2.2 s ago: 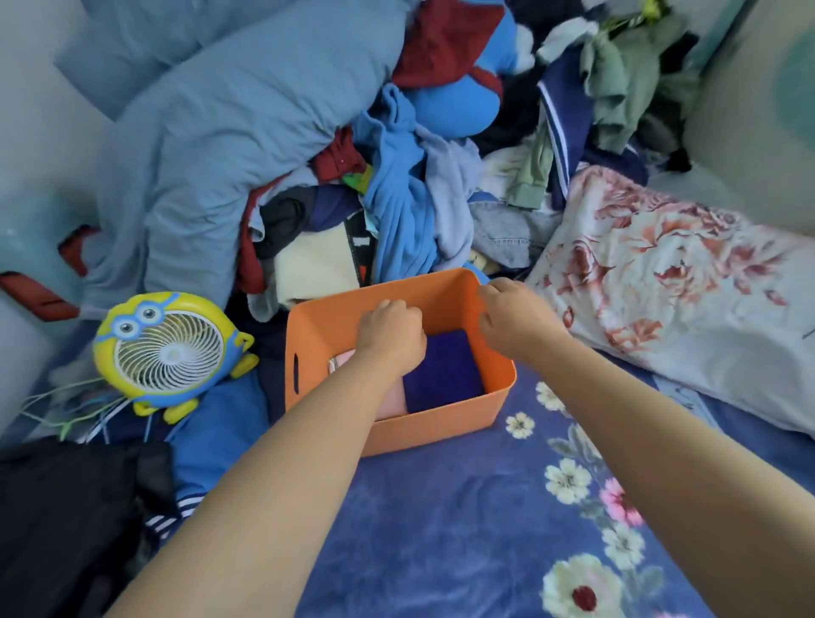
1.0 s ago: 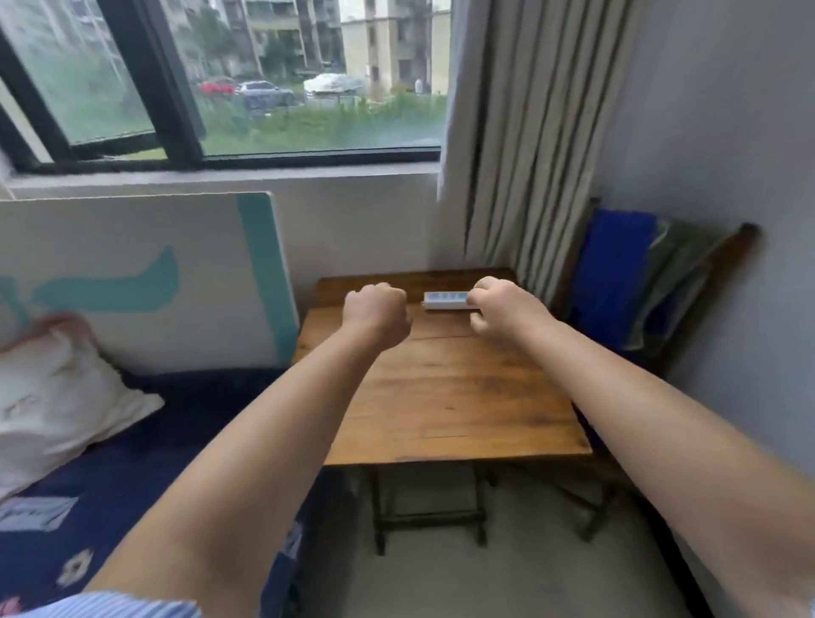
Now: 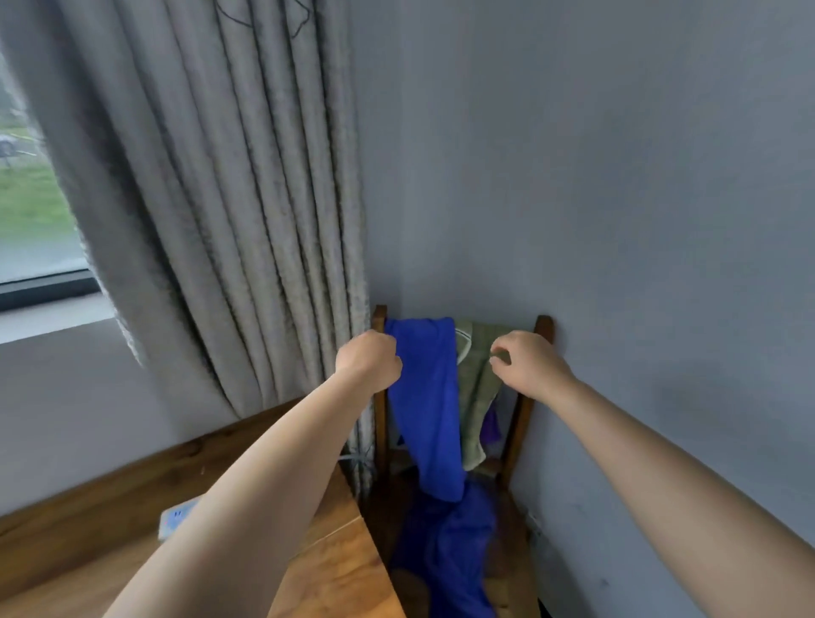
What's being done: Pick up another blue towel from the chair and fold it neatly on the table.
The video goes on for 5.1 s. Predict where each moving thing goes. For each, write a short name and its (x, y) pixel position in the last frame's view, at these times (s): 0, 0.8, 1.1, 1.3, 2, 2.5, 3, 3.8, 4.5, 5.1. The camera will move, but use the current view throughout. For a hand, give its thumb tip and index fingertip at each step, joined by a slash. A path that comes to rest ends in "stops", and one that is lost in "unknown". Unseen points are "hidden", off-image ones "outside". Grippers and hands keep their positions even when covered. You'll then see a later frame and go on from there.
bright blue towel: (427, 395) (424, 391) (425, 390) (423, 388) (325, 350) outside outside outside outside outside
left hand: (385, 349)/(383, 368) (400, 334)/(387, 335) (397, 334)/(400, 341) (394, 322)/(394, 329) (217, 298)/(220, 303) outside outside outside outside outside
right hand: (492, 353)/(494, 351) (443, 325)/(442, 319) (444, 322)/(446, 330) (450, 329)/(454, 331) (335, 270)/(338, 276) (29, 582)/(39, 587) outside outside outside outside

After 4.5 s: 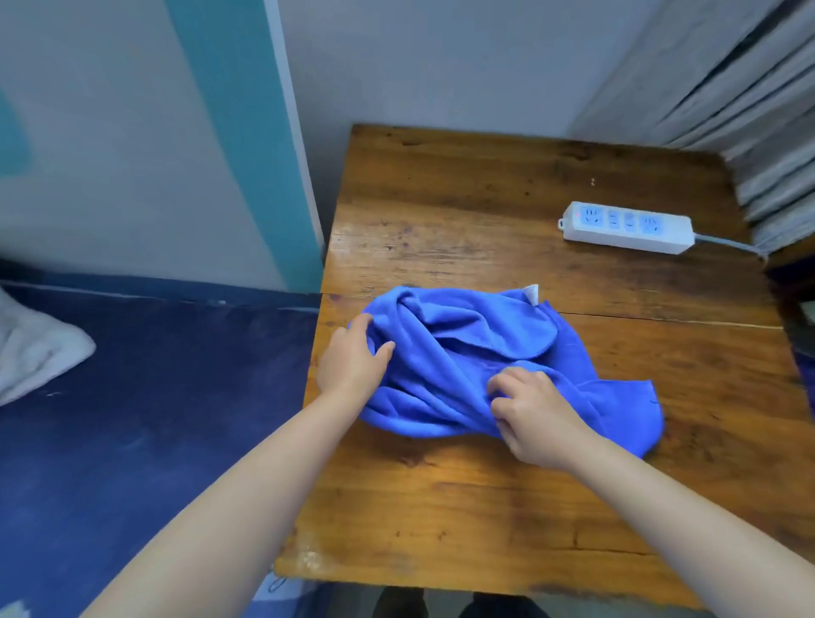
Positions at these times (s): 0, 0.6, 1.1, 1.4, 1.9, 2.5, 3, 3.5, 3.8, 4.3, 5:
bright blue towel: (484, 363) (507, 373) (473, 392) (488, 394) (559, 375) outside (504, 295) (480, 421) (487, 429) (482, 420) (468, 379)
left hand: (385, 338)/(369, 317) (370, 380)/(388, 362) (297, 380)/(312, 388) (334, 338)/(347, 346) (384, 247)/(389, 237) outside (331, 283)/(356, 289) (331, 496)/(330, 529) (364, 371)/(372, 385) (383, 314)/(382, 313) (339, 251)/(339, 260)
right hand: (515, 441)/(514, 434) (456, 372)/(463, 368) (470, 368)/(473, 375) (557, 364)/(548, 358) (708, 284)/(731, 284) outside (698, 315)/(675, 321) (631, 520)/(624, 506) (621, 403)/(606, 406) (605, 324)/(590, 320) (568, 250)/(556, 257)

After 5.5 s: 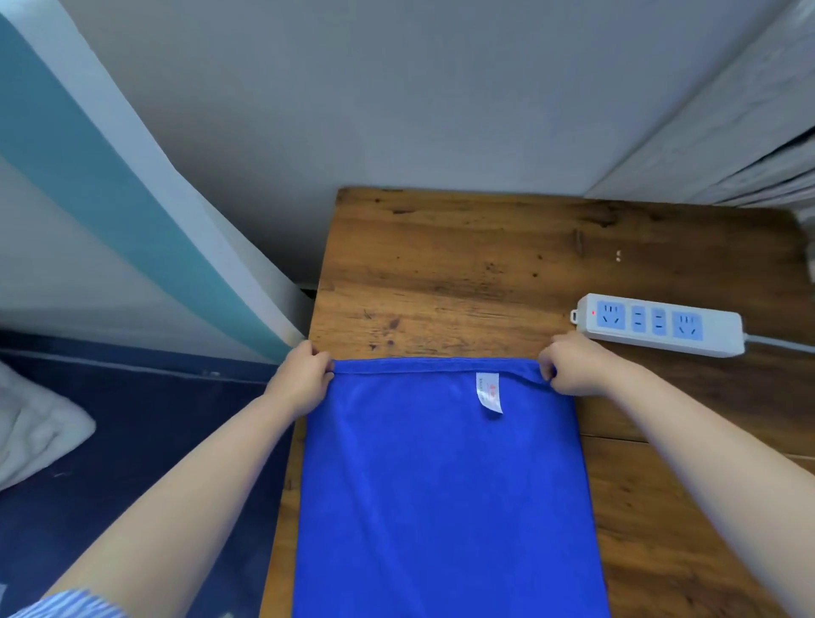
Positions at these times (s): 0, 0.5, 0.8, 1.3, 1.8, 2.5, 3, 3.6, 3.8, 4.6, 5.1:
bright blue towel: (446, 491) (447, 500) (444, 537) (475, 554) (791, 441) (582, 543) (585, 467) (496, 549) (487, 491) (497, 438) (497, 443)
left hand: (328, 368)/(323, 373) (317, 367)/(312, 377) (303, 382)/(287, 393) (268, 367)/(277, 326) (191, 157)/(244, 139) (137, 202)/(192, 185) (143, 314)/(189, 297) (293, 357)/(311, 354) (329, 330)/(339, 327) (361, 355)/(366, 346) (364, 360)/(367, 355)
right hand: (556, 376)/(548, 387) (544, 376)/(544, 381) (574, 397)/(571, 404) (785, 425)/(759, 412) unknown

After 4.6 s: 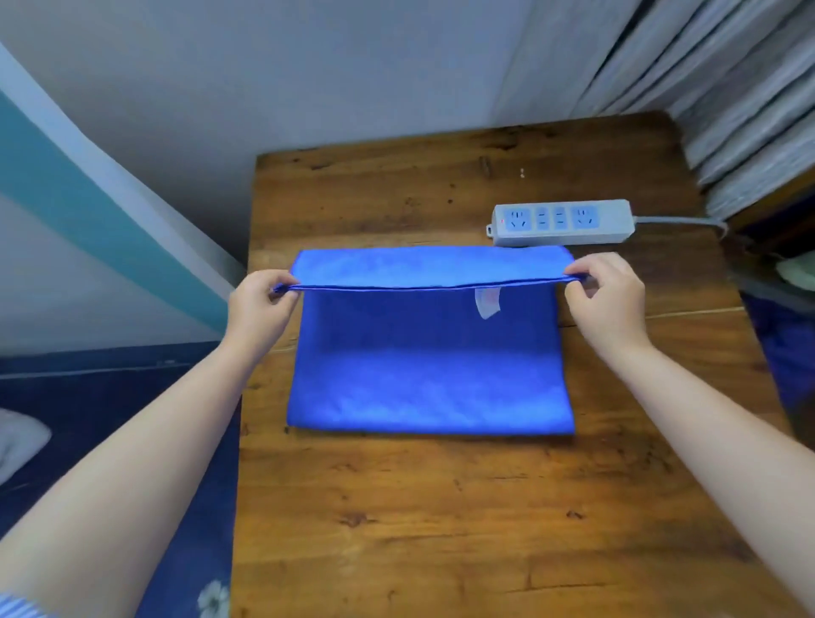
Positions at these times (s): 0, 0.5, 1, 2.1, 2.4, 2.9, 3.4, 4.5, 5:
bright blue towel: (430, 344) (431, 349) (430, 340) (430, 362) (429, 366) stops
left hand: (289, 287)/(294, 281) (292, 291)/(297, 289) (295, 284)/(300, 283) (286, 422)/(291, 414) (287, 433)/(292, 427) (290, 441)/(289, 432) (316, 434)/(308, 430) (323, 328)/(296, 296) (344, 417)/(327, 377)
right hand: (578, 281)/(566, 272) (566, 289)/(557, 282) (560, 306)/(551, 293) (575, 427)/(567, 416) (575, 438)/(565, 427) (576, 445)/(566, 439) (549, 441)/(544, 435) (533, 332)/(552, 298) (524, 420)/(535, 383)

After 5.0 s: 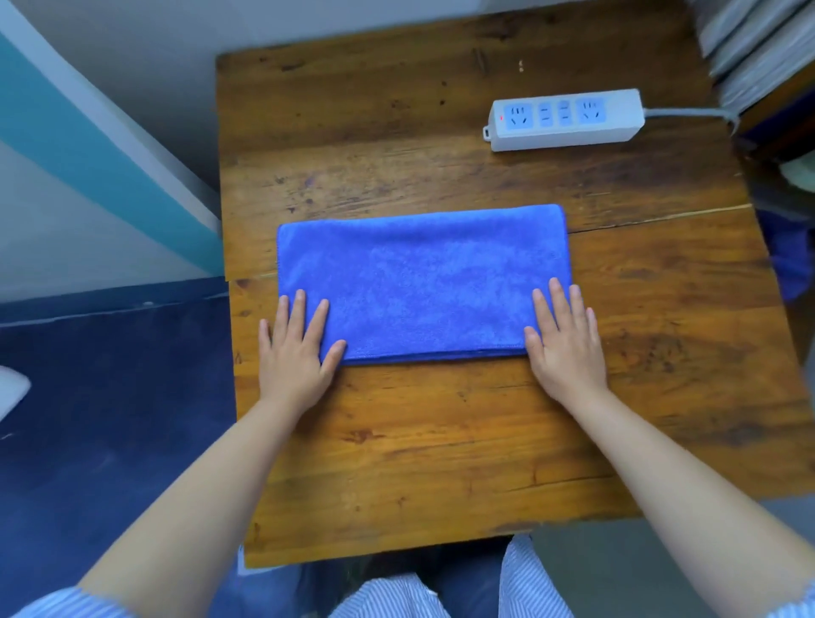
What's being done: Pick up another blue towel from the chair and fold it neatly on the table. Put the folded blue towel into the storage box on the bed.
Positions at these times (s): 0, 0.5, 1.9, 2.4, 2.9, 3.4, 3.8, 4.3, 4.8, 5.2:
bright blue towel: (424, 284) (426, 286) (342, 287) (348, 284) (347, 287) (351, 286) (348, 281) (338, 321) outside hidden
left hand: (341, 338)/(319, 300) (416, 278)/(395, 233) (245, 342)/(251, 336) (287, 319)/(275, 301) (311, 324)/(295, 289) (330, 325)/(304, 284) (323, 368)/(316, 328) (298, 412)/(288, 371) outside unknown
right hand: (526, 328)/(537, 292) (537, 310)/(573, 290) (338, 312)/(330, 294) (372, 322)/(371, 279) (357, 261)/(357, 226) (357, 266)/(348, 232) (413, 342)/(397, 349) (399, 315)/(367, 312) outside unknown

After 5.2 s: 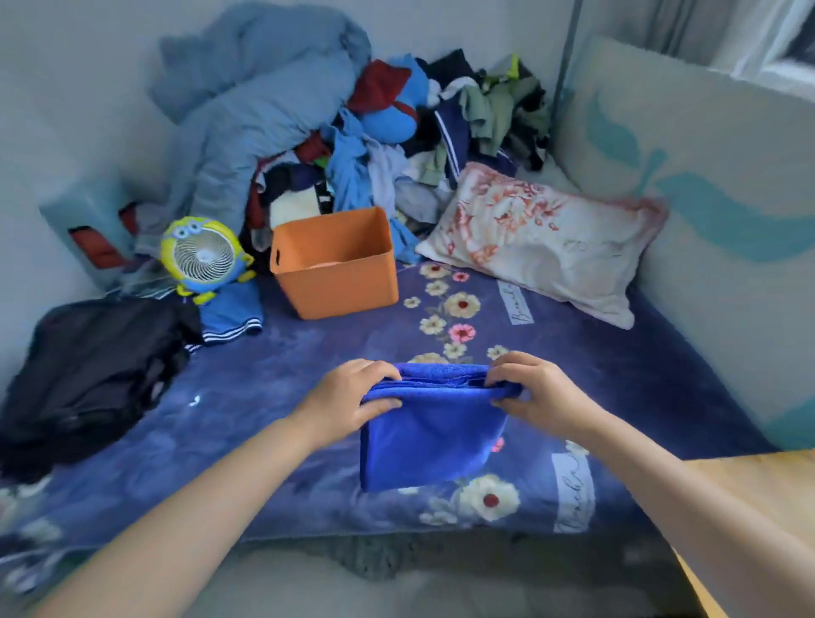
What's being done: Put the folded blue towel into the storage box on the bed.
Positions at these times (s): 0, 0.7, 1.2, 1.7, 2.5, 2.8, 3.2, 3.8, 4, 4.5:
bright blue towel: (433, 423) (315, 247) (308, 192) (306, 251) (315, 271) (319, 279) (318, 275) (318, 275) (318, 275) hidden
left hand: (395, 396)/(393, 373) (279, 246)/(276, 236) (283, 189)/(280, 184) (286, 231)/(283, 240) (308, 266)/(308, 261) (315, 277)/(308, 269) (311, 272)/(308, 265) (306, 175)/(303, 179) (305, 147)/(301, 151) (372, 136)/(376, 136)
right hand: (500, 398)/(488, 384) (353, 230)/(344, 203) (337, 186)/(333, 178) (325, 238)/(328, 238) (326, 268)/(327, 258) (324, 281)/(332, 272) (325, 277)/(331, 267) (328, 185)/(329, 189) (337, 148)/(336, 149) (417, 127)/(427, 124)

